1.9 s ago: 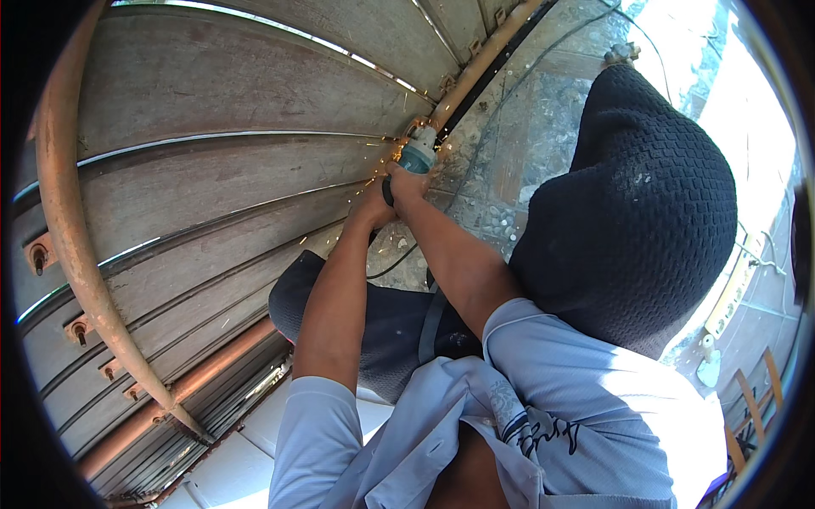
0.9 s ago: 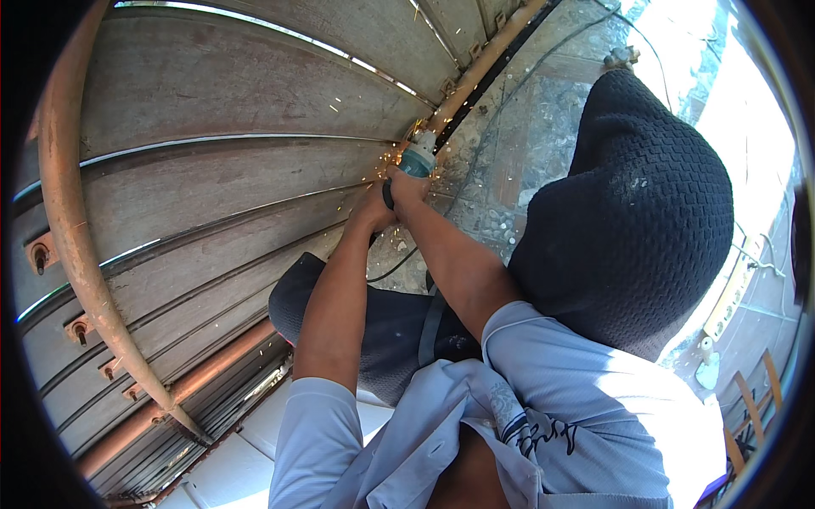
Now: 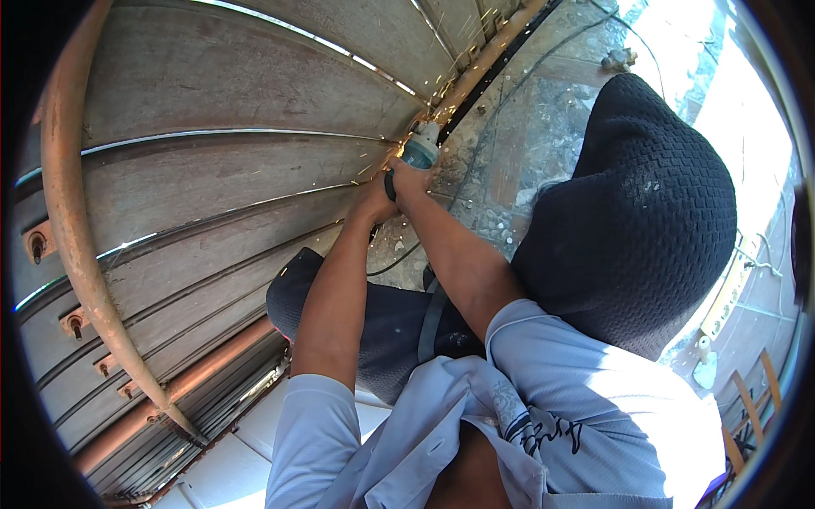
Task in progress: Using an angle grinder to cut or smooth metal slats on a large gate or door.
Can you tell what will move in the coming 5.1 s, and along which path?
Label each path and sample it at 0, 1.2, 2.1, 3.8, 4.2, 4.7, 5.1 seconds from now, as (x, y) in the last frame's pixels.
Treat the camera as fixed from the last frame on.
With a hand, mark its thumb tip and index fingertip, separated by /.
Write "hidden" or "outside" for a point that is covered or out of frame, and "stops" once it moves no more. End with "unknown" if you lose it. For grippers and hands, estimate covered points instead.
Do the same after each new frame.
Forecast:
teal angle grinder: (419, 153) (414, 161) (409, 158) (416, 184) (401, 187) (390, 199) (391, 195)
left hand: (405, 209)/(396, 187) (402, 217)/(394, 195) (403, 211)/(393, 191) (395, 239)/(391, 211) (382, 247)/(369, 214) (383, 254)/(370, 228) (384, 247)/(367, 223)
right hand: (391, 159)/(408, 167) (385, 169)/(401, 179) (386, 165)/(402, 176) (385, 191)/(397, 201) (374, 198)/(389, 206) (365, 213)/(388, 216) (362, 207)/(384, 211)

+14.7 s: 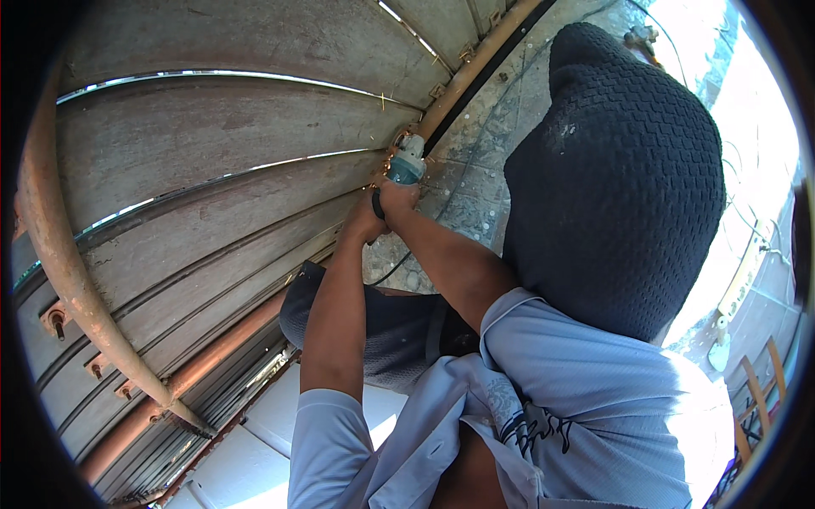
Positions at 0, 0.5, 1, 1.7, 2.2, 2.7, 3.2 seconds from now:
teal angle grinder: (405, 167) (412, 156) (413, 160) (405, 160) (411, 160) (408, 164) (457, 124)
left hand: (388, 225)/(382, 205) (398, 216)/(389, 191) (401, 218)/(393, 188) (391, 220)/(384, 196) (397, 217)/(391, 194) (392, 223)/(385, 199) (431, 184)/(415, 153)
right hand: (380, 178)/(397, 185) (386, 168)/(402, 174) (386, 171)/(404, 178) (376, 171)/(398, 177) (384, 170)/(405, 178) (381, 174)/(401, 183) (421, 126)/(432, 133)

